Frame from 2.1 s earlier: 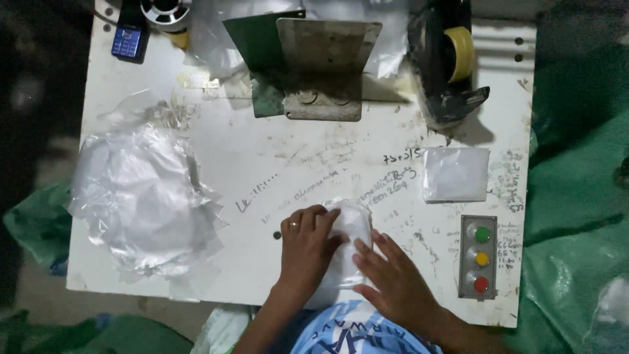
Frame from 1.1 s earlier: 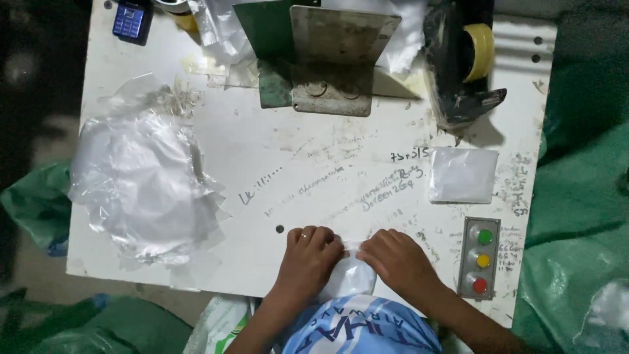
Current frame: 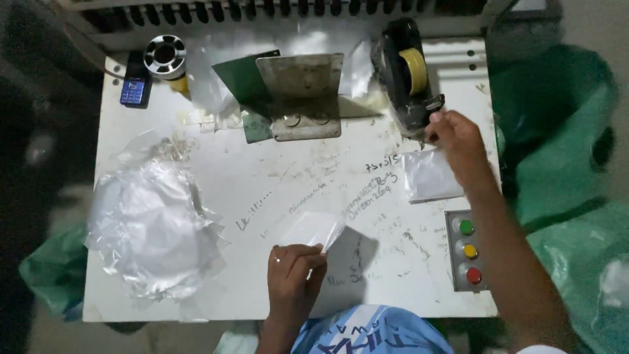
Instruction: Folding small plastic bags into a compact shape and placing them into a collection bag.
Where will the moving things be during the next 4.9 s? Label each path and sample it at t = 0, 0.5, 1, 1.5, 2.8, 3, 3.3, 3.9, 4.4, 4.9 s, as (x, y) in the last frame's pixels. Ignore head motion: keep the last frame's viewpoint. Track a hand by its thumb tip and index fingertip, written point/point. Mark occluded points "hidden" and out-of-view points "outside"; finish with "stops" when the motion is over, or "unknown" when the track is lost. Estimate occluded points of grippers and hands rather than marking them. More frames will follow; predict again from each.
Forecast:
folded clear plastic bag packet: (314, 234) (331, 231) (376, 260) (443, 176) hidden hidden hidden hidden hidden hidden
left hand: (324, 255)/(320, 260) (350, 256)/(345, 258) (357, 242)/(349, 243) (348, 241)/(345, 239) (370, 216)/(367, 208) (362, 196)/(365, 188) (354, 190)/(356, 184) (359, 190)/(359, 184) (353, 190)/(351, 184) (272, 148)/(280, 142)
right hand: (436, 116)/(429, 130) (425, 173)/(419, 185) (375, 249)/(376, 231) (446, 184)/(446, 177) (351, 212)/(344, 211) (344, 210)/(342, 206) (344, 204)/(354, 195) (350, 206)/(355, 207) (344, 202)/(343, 213) (360, 158)/(371, 136)

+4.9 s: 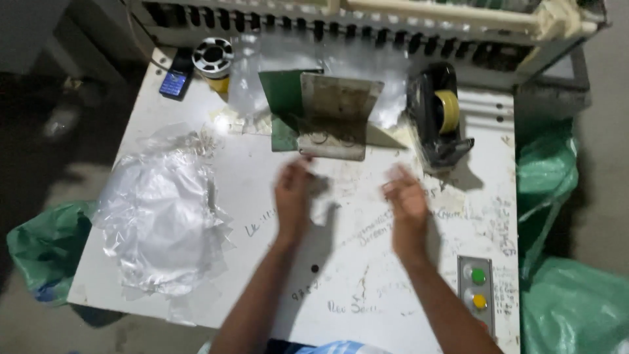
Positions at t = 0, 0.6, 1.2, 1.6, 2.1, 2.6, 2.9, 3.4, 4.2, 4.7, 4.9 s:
small stack of clear plastic bags: (391, 98) (383, 90) (432, 147) (392, 238) (332, 331) (333, 323) (357, 297) (367, 304) (359, 308) (356, 310) (344, 317)
small stack of clear plastic bags: (248, 93) (259, 86) (298, 171) (310, 225) (306, 217) stops
single clear plastic bag: hidden hidden hidden hidden hidden hidden hidden hidden (171, 236) (237, 255) (264, 268)
left hand: (300, 160)/(308, 156) (266, 60)/(241, 77) (268, 162)/(267, 141) (311, 220)/(274, 177) (332, 347)/outside (331, 322)/(334, 322) (211, 265)/(205, 268) (168, 246)/(170, 249) (172, 243)/(176, 260) (241, 266)/(243, 262) (277, 278)/(264, 283)
right hand: (385, 185)/(397, 166) (383, 72)/(384, 77) (445, 146)/(464, 133) (404, 250)/(406, 236) (372, 347)/(371, 303) (348, 333)/(358, 312) (357, 307)/(363, 293) (365, 296)/(373, 290) (360, 298)/(366, 290) (357, 303)/(364, 288) (347, 312)/(349, 293)

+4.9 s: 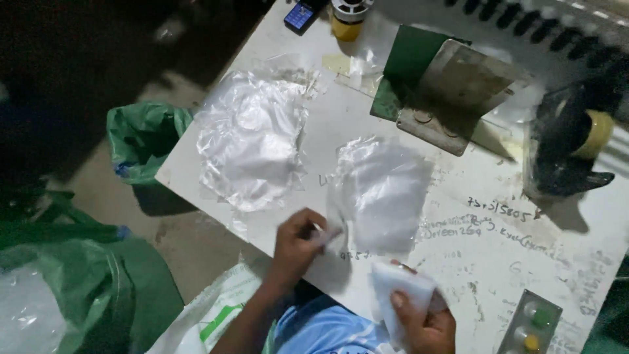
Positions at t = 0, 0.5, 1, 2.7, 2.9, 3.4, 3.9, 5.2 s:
small stack of clear plastic bags: (403, 295) (400, 286) (399, 286) (425, 279) (419, 298) (431, 276) (417, 314) (445, 267)
single clear plastic bag: (332, 221) (370, 273) (396, 272) (427, 279) (421, 298) (435, 275) (419, 314) (450, 268)
left hand: (341, 235)/(328, 234) (374, 243)/(366, 256) (406, 268)/(403, 267) (426, 279)/(427, 269) (430, 271)/(423, 271) (425, 264)/(419, 242) (423, 297)/(429, 283) (445, 285)/(439, 285)
right hand: (397, 294)/(402, 278) (395, 284)/(403, 293) (410, 285)/(408, 263) (402, 316)/(410, 298) (394, 331)/(430, 299) (427, 310)/(475, 294) (421, 314)/(453, 275) (616, 156)/(593, 170)

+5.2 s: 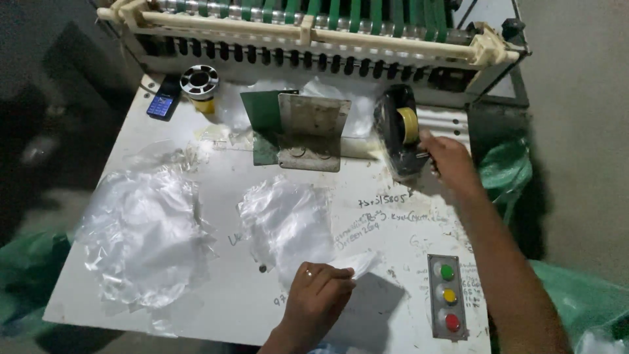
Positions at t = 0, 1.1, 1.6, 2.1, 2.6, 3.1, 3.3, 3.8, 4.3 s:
small stack of clear plastic bags: (352, 267) (396, 300) (400, 232) stops
small stack of clear plastic bags: (287, 226) (287, 226) (287, 226) (304, 227) (327, 341) (326, 302) (331, 308) (354, 293) (351, 294)
single clear plastic bag: (352, 267) (395, 299) (398, 232) hidden hidden hidden hidden hidden hidden
single clear plastic bag: hidden hidden hidden hidden hidden hidden hidden (151, 240) (195, 249)
left hand: (354, 283)/(348, 286) (377, 290)/(375, 285) (266, 247)/(262, 245) (299, 226)/(286, 226) (309, 348)/outside (317, 307)/(310, 306) (314, 316)/(312, 308) (170, 261)/(168, 269) (216, 264)/(220, 263)
right hand: (426, 135)/(423, 148) (387, 280)/(393, 273) (383, 268)/(391, 242) (321, 273)/(345, 224) (360, 334)/(357, 296) (326, 312)/(342, 290) (334, 314)/(334, 299) (343, 298)/(349, 284) (341, 298)/(350, 285)

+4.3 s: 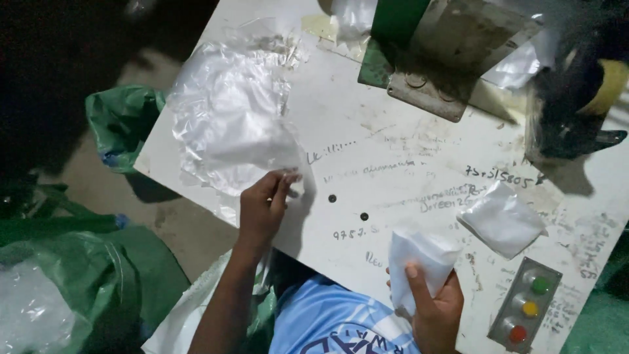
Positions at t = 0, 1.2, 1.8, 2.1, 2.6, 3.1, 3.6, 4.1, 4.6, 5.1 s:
small stack of clear plastic bags: (421, 265) (391, 257) (389, 234) (386, 248) (378, 274) (376, 273) (387, 223) (389, 229) (399, 220) (496, 240)
single clear plastic bag: (275, 157) (378, 232) (389, 234) (386, 248) (378, 274) (376, 273) (387, 224) (389, 230) (399, 221) (496, 240)
left hand: (292, 181)/(294, 180) (408, 253)/(407, 253) (383, 253)/(390, 219) (383, 232)/(390, 209) (377, 254)/(374, 243) (370, 242)/(365, 239) (378, 248)/(371, 248) (391, 258)/(381, 257) (407, 263)/(404, 260) (408, 249)/(403, 243)
right hand: (410, 266)/(421, 255) (401, 272)/(395, 273) (401, 246)/(410, 231) (389, 252)/(404, 228) (393, 264)/(399, 243) (394, 256)/(396, 245) outside (598, 171)/(589, 186) (425, 255)/(425, 273) (498, 243)/(499, 238)

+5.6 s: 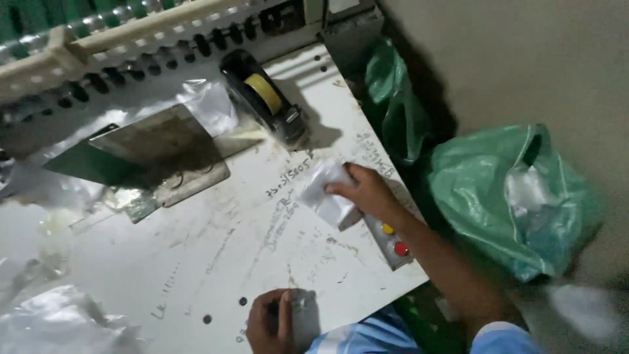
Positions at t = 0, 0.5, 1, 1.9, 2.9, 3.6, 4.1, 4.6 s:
small stack of clear plastic bags: (331, 199) (384, 118) (459, 123) hidden hidden hidden hidden hidden
small stack of clear plastic bags: (327, 191) (384, 114) (457, 121) hidden hidden hidden hidden hidden
small stack of clear plastic bags: (208, 106) (208, 106) (208, 106) (208, 106) (189, 95) (266, 194) outside (295, 312)
small stack of clear plastic bags: (59, 182) (59, 182) (59, 182) (59, 182) (38, 174) (213, 277) (191, 277) (191, 277)
green woven sack: (396, 103) (396, 103) (417, 106) (406, 100) (394, 112) stops
left hand: (286, 294)/(286, 294) (287, 288)/(287, 286) (290, 286)/(287, 285) (288, 285)/(286, 282) (55, 171)/(50, 192) (174, 268)/(170, 255) outside/(296, 353) outside/(239, 348)
right hand: (330, 187)/(341, 185) (382, 122)/(379, 123) (461, 130)/(468, 125) (444, 102)/(457, 108) (199, 97)/(210, 97) (268, 180)/(278, 168) outside (299, 321)/(304, 300)

